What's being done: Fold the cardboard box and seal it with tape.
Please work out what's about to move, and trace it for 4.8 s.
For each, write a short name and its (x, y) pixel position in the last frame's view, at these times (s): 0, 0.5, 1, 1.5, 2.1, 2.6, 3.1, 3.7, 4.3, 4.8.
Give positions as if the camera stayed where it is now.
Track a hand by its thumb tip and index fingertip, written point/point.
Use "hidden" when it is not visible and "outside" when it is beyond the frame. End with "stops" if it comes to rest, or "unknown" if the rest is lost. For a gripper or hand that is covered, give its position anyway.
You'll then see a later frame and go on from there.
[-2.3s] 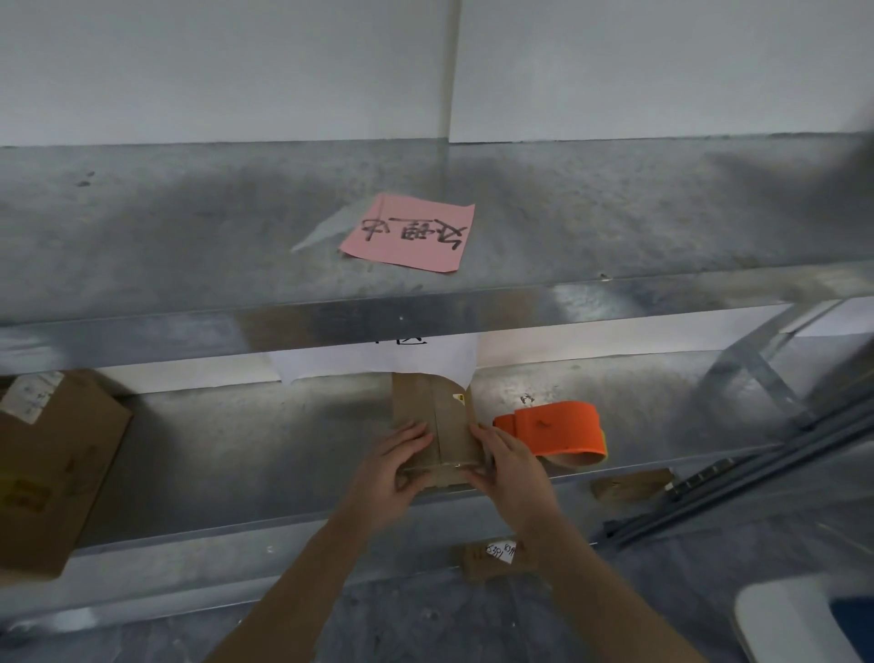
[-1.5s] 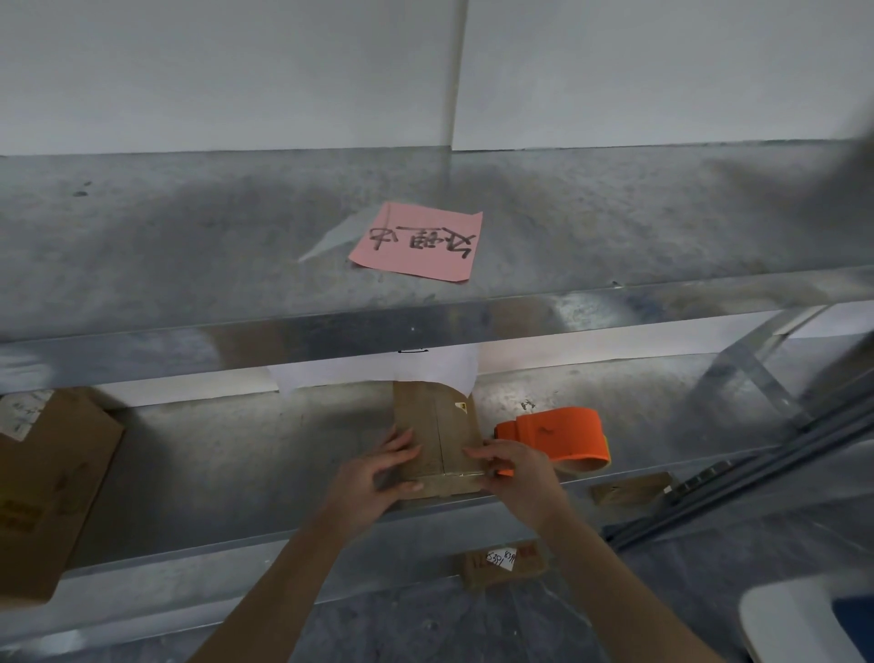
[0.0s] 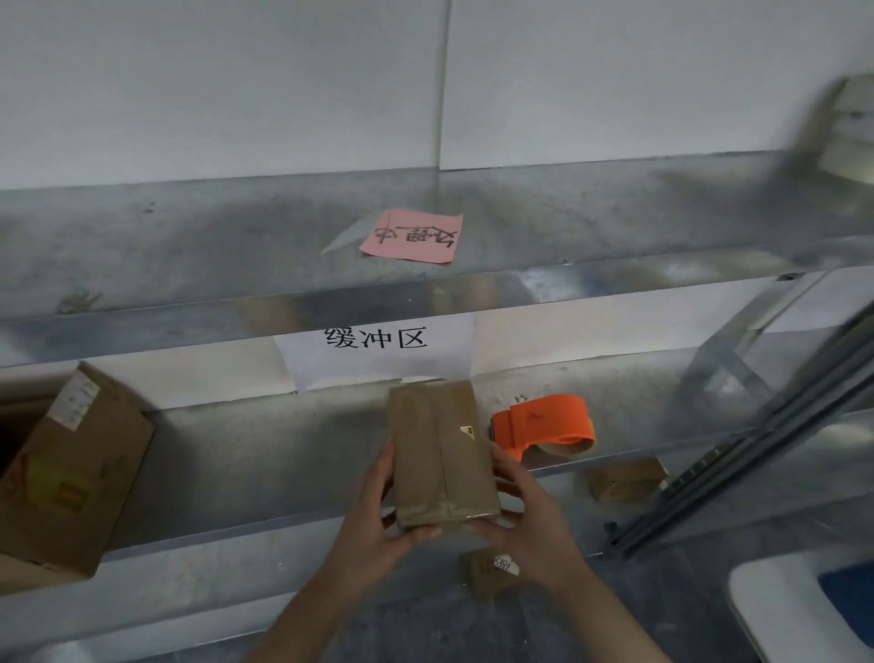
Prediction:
small plain taped cardboard box: (442, 454) (535, 409) (687, 385) (736, 375) (684, 383) (688, 385) stops
left hand: (442, 526)/(396, 438) (544, 494)/(503, 406) (736, 445)/(686, 365) (814, 416)/(752, 354) (749, 421)/(703, 370) (757, 417)/(695, 372) (709, 406)/(676, 356) (391, 503)/(370, 417) (20, 603)/(3, 524) outside
right hand: (464, 528)/(486, 447) (568, 498)/(605, 403) (811, 469)/(828, 390) (814, 412)/(823, 357) (759, 406)/(750, 377) (743, 416)/(764, 380) (780, 396)/(796, 355) (477, 507)/(501, 424) (137, 545)/(183, 450) outside/(34, 493)

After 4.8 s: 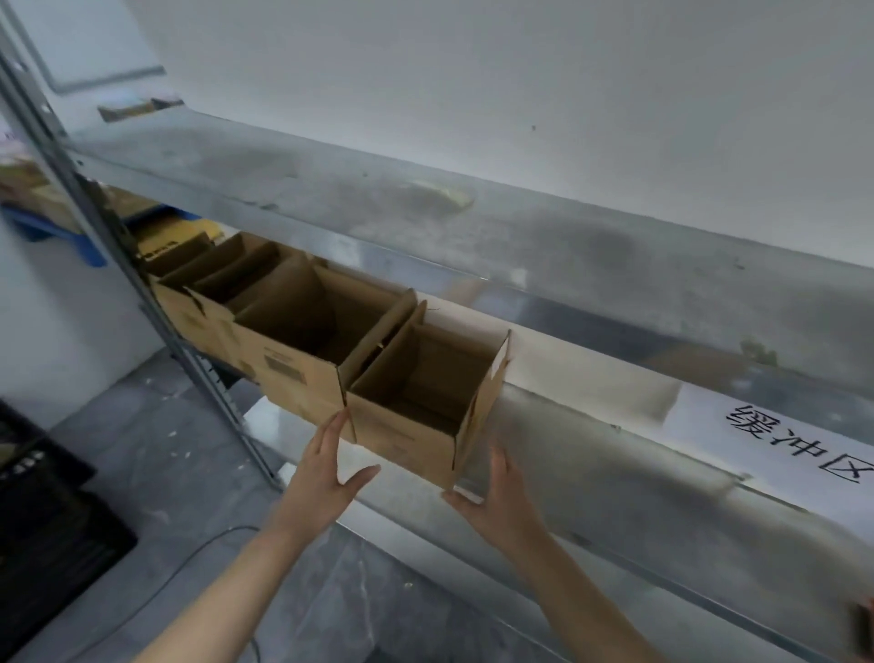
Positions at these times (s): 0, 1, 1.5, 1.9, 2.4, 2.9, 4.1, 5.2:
cardboard box with yellow tape and white labels: (430, 392) (443, 404) (449, 420) (491, 432) (681, 529) (774, 570) (764, 574) (758, 565)
left hand: (379, 461)/(345, 407) (398, 459)/(374, 409) (397, 471)/(393, 447) (428, 477)/(429, 444) (653, 611)/(628, 578) (765, 659)/(707, 592) (682, 563)/(666, 486) (740, 625)/(706, 534)
right hand: (435, 487)/(482, 423) (428, 476)/(487, 424) (442, 502)/(505, 442) (564, 566)/(640, 496) outside outside outside outside

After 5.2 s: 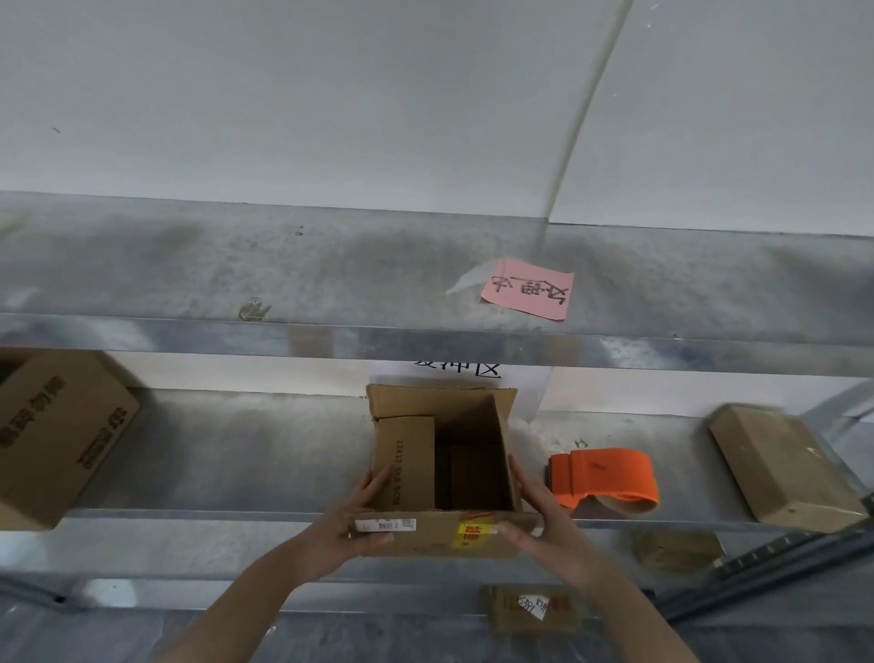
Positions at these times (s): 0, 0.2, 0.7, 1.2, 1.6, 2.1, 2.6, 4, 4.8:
orange tape dispenser: (605, 480) (605, 480) (605, 480) (605, 480) (605, 480) (587, 479) (594, 485) (540, 440) (456, 434)
left hand: (402, 535)/(395, 466) (398, 534)/(394, 474) (393, 496)/(383, 466) (398, 433)/(371, 363) (399, 497)/(395, 446) (416, 523)/(393, 443) (416, 527)/(403, 449) (408, 465)/(409, 446) (323, 422)/(321, 435)
right hand: (489, 523)/(509, 454) (480, 533)/(490, 467) (468, 517)/(493, 465) (490, 500)/(513, 449) (488, 500)/(513, 451) (601, 499)/(613, 433) (615, 521)/(616, 453) (569, 481)/(568, 405) (456, 483)/(464, 397)

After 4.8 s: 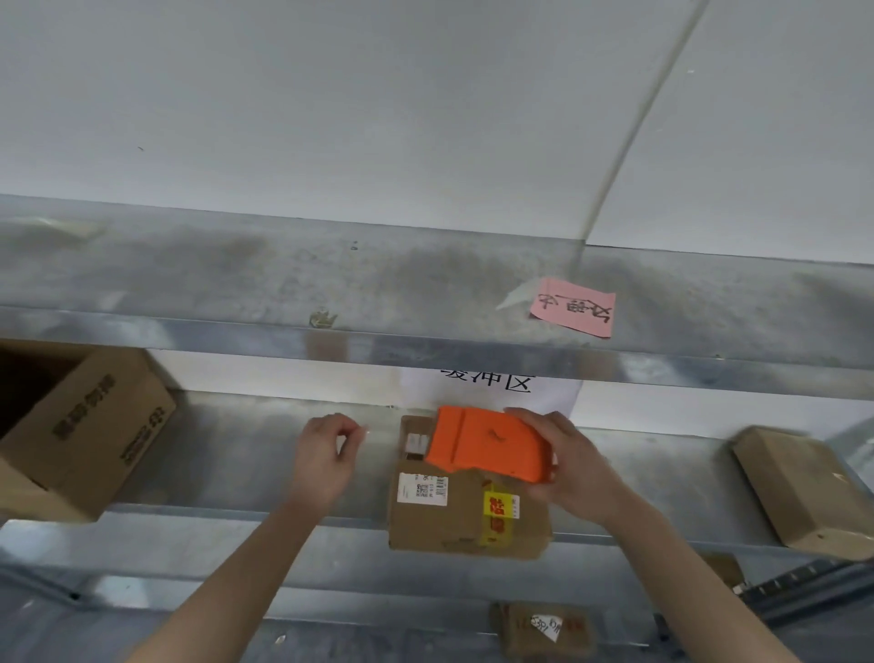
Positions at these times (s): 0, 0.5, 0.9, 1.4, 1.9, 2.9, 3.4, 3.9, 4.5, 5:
cardboard box with yellow tape and white labels: (467, 498) (467, 498) (467, 498) (465, 483) (468, 477) (478, 471) (475, 473) (481, 475) (463, 475) (459, 471)
orange tape dispenser: (492, 444) (490, 446) (490, 449) (488, 455) (566, 462) (588, 475) (581, 474) (589, 473) stops
left hand: (362, 428)/(360, 440) (373, 442)/(368, 451) (380, 462)/(378, 470) (412, 461)/(400, 423) (424, 492)/(419, 436) (434, 490)/(424, 436) (431, 491)/(423, 439) (433, 488)/(441, 461) (414, 461)/(401, 427) (426, 524)/(398, 477)
right hand: (495, 490)/(502, 408) (498, 478)/(495, 411) (493, 481)/(490, 414) (495, 483)/(490, 414) (590, 493)/(568, 423) (610, 502)/(586, 454) (596, 494)/(578, 452) (519, 474)/(512, 449) (498, 562)/(535, 517) (492, 520)/(506, 467)

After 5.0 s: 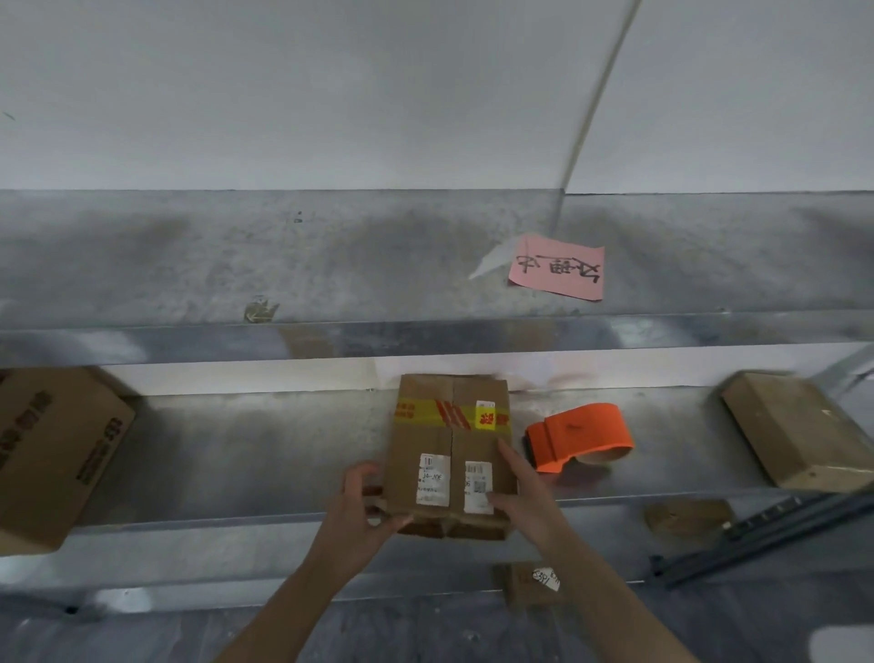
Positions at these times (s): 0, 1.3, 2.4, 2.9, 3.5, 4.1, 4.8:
cardboard box with yellow tape and white labels: (448, 454) (478, 450) (469, 456) (469, 456) (469, 456) (469, 445) (477, 443)
orange tape dispenser: (579, 437) (590, 458) (514, 455) (491, 475) (569, 481) (565, 480) (636, 481)
left hand: (418, 515)/(384, 468) (453, 506)/(436, 450) (464, 481)/(470, 475) (384, 483)/(389, 491) (385, 494)/(377, 515) (423, 478)/(412, 446) (459, 517)/(447, 457)
right hand: (487, 500)/(498, 442) (623, 489)/(609, 439) (559, 512)/(551, 431) (535, 526)/(521, 455) (599, 527)/(584, 459) (589, 526)/(580, 458) (676, 520)/(650, 460)

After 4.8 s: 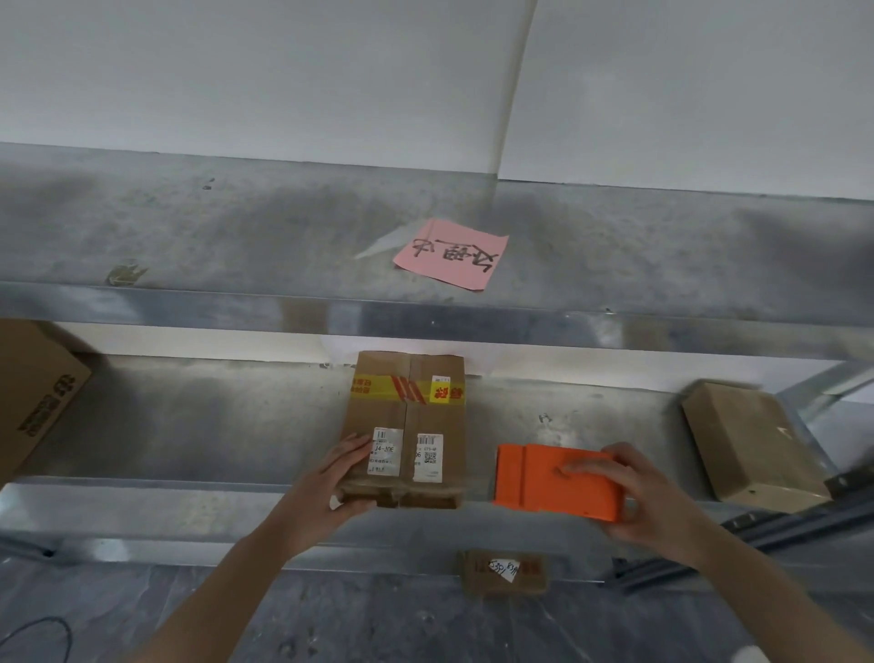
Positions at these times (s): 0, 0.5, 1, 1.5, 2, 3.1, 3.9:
orange tape dispenser: (559, 481) (540, 480) (520, 469) (521, 470) (555, 462) (537, 459) (537, 459)
left hand: (376, 500)/(373, 440) (379, 503)/(376, 440) (377, 487)/(380, 444) (386, 493)/(379, 445) (380, 490)/(377, 446) (387, 494)/(378, 445) (343, 484)/(346, 434)
right hand: (588, 524)/(568, 462) (567, 511)/(535, 467) (533, 499)/(513, 459) (542, 497)/(513, 454) (578, 500)/(554, 450) (455, 536)/(460, 462) (432, 496)/(436, 447)

